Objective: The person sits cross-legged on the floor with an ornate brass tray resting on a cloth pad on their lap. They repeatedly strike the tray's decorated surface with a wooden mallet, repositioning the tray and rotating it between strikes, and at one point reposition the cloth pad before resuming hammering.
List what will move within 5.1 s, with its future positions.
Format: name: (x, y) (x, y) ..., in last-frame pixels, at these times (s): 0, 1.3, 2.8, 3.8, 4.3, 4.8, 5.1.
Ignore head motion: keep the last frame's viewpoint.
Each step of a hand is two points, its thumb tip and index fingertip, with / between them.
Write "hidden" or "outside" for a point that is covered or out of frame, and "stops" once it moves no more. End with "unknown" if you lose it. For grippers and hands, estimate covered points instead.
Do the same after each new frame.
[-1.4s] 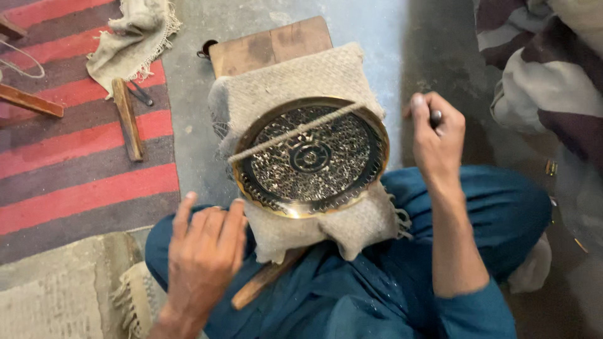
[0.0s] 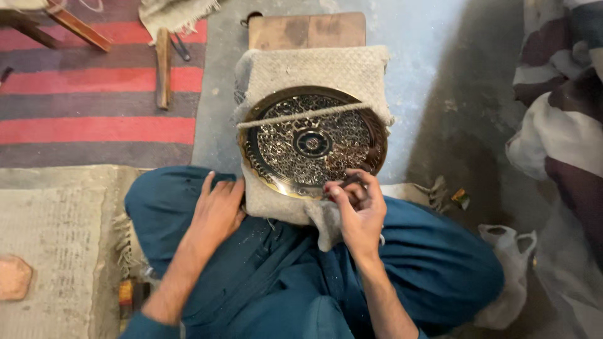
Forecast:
wooden mallet stick: hidden (275, 163) (269, 146) (270, 146) (239, 145) (273, 164) (251, 155)
small metal chisel: (347, 191) (333, 178) (331, 176) (329, 175) (330, 181) (332, 182) (334, 176)
left hand: (242, 208)/(241, 181) (237, 201)/(263, 145) (248, 151)/(290, 124) (246, 155)/(285, 125) (248, 149)/(295, 129) (240, 186)/(279, 138) (236, 168)/(274, 131)
right hand: (336, 189)/(347, 172) (320, 183)/(329, 173) (316, 182)/(328, 173) (318, 183)/(326, 173) (317, 182)/(324, 177) (321, 184)/(328, 173) (322, 184)/(334, 173)

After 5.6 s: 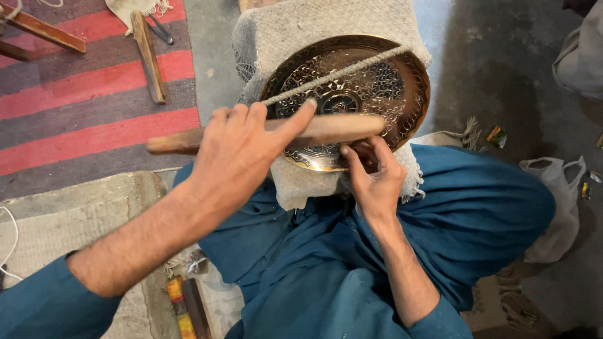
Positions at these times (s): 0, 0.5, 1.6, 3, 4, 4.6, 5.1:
wooden mallet stick: (269, 135) (267, 136) (295, 123) (306, 125) (303, 122) (301, 123) (271, 136)
left hand: (266, 142)/(306, 99) (264, 137)/(306, 95) (267, 140)/(303, 92) (275, 156)/(302, 96) (273, 140)/(306, 98) (274, 139)/(303, 98) (264, 142)/(300, 99)

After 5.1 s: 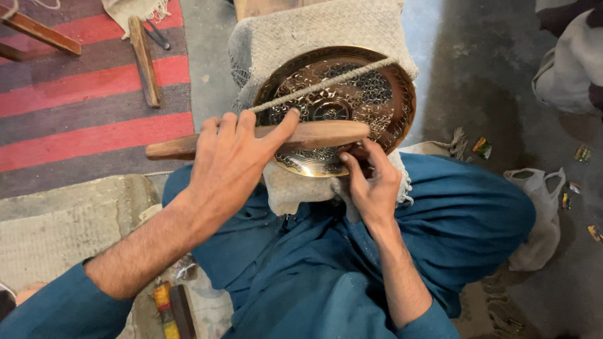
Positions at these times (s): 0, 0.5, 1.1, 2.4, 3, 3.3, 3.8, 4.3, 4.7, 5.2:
wooden mallet stick: (264, 141) (265, 143) (287, 144) (288, 136) (295, 127) (299, 128) (288, 139) (306, 124) (270, 146) (299, 132)
small metal chisel: (356, 148) (359, 148) (364, 144) (362, 144) (359, 143) (362, 143) (368, 139) (366, 139) (366, 144) (366, 138)
left hand: (258, 147)/(293, 106) (263, 142)/(300, 102) (268, 160)/(299, 111) (268, 142)/(304, 104) (263, 141)/(302, 105) (270, 149)/(302, 102) (261, 159)/(291, 112) (277, 162)/(289, 100) (266, 153)/(297, 111) (263, 148)/(300, 109)
right hand: (345, 155)/(356, 138) (348, 153)/(359, 138) (351, 153)/(365, 136) (351, 153)/(362, 138) (350, 154)/(360, 136) (350, 152)/(362, 139) (357, 149)/(367, 131) stops

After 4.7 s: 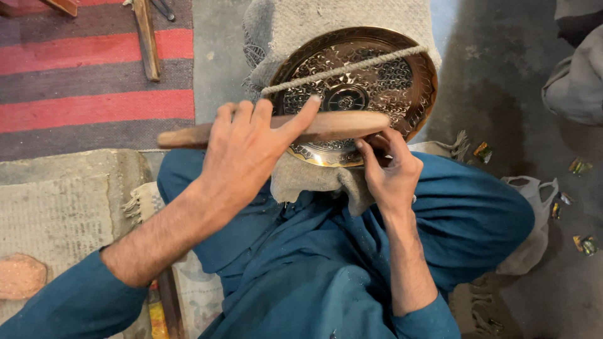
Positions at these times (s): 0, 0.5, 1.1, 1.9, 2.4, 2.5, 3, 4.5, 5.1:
wooden mallet stick: (278, 130) (309, 118) (296, 119) (324, 99) (296, 137) (292, 132) (287, 131) (301, 120) (302, 129)
small metal chisel: (372, 137) (372, 131) (372, 131) (374, 130) (377, 129) (376, 130) (377, 131) (379, 128) (385, 126)
left hand: (272, 138)/(310, 96) (270, 131)/(313, 94) (270, 127)/(312, 89) (278, 128)/(315, 83) (276, 160)/(299, 107) (275, 149)/(301, 98) (278, 141)/(310, 96) (273, 142)/(306, 89) (277, 157)/(301, 102)
right hand: (360, 142)/(375, 125) (362, 142)/(373, 125) (362, 141)/(375, 124) (363, 141)/(374, 125) (368, 141)/(380, 121) (366, 141)/(378, 120) (365, 139)/(380, 120) (368, 138)/(383, 119) (374, 138)/(385, 118)

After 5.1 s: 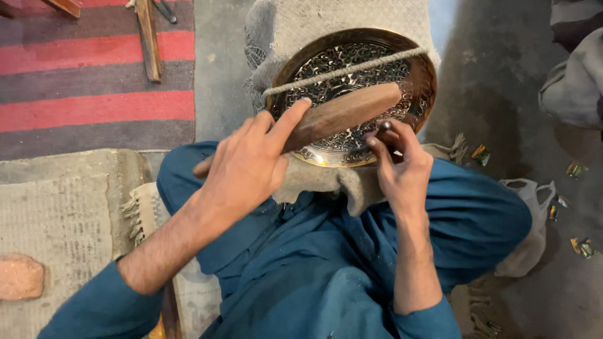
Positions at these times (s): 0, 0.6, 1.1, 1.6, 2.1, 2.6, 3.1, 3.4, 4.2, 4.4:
wooden mallet stick: (301, 130) (303, 123) (312, 122) (290, 136) (307, 119) (317, 109) (295, 134) (280, 227) (271, 246) (271, 246)
small metal chisel: (383, 128) (381, 129) (381, 127) (382, 132) (378, 128) (379, 128) (407, 134) (471, 154) (432, 114) (421, 129)
left hand: (277, 158)/(301, 104) (280, 147)/(305, 93) (279, 142)/(316, 97) (276, 141)/(314, 97) (274, 139)/(312, 95) (281, 141)/(310, 86) (271, 158)/(298, 108) (257, 248)/(279, 214) (278, 115)/(273, 112) (273, 107)/(263, 94)
right hand: (373, 140)/(384, 120) (368, 140)/(384, 121) (370, 139)/(384, 120) (370, 140)/(381, 119) (369, 141)/(379, 119) (369, 139)/(385, 121) (400, 136)/(413, 122) (457, 154)/(464, 147) (422, 76)/(427, 105) (413, 102)/(407, 111)

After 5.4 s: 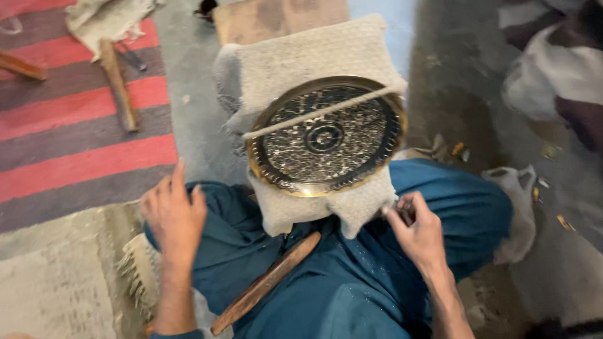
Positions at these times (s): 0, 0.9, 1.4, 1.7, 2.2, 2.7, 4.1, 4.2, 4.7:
wooden mallet stick: (267, 282) (267, 282) (267, 282) (267, 282) (267, 282) (285, 265) (258, 202) (257, 201) (276, 180)
small metal chisel: (400, 209) (464, 213) (496, 216) (494, 211) (477, 212) (452, 213) (337, 168) stops
left hand: (199, 185)/(177, 162) (180, 181)/(175, 169) (174, 187)/(171, 174) (177, 186)/(174, 173) (189, 179)/(183, 170) (284, 280)/(281, 255) (267, 235)/(256, 214) (267, 231)/(256, 211) (243, 206)/(254, 163)
right hand: (390, 209)/(405, 208) (487, 254)/(487, 248) (498, 209)/(502, 205) (493, 211)/(497, 207) (506, 207)/(509, 209) (465, 217)/(463, 197) (328, 174)/(331, 165) stops

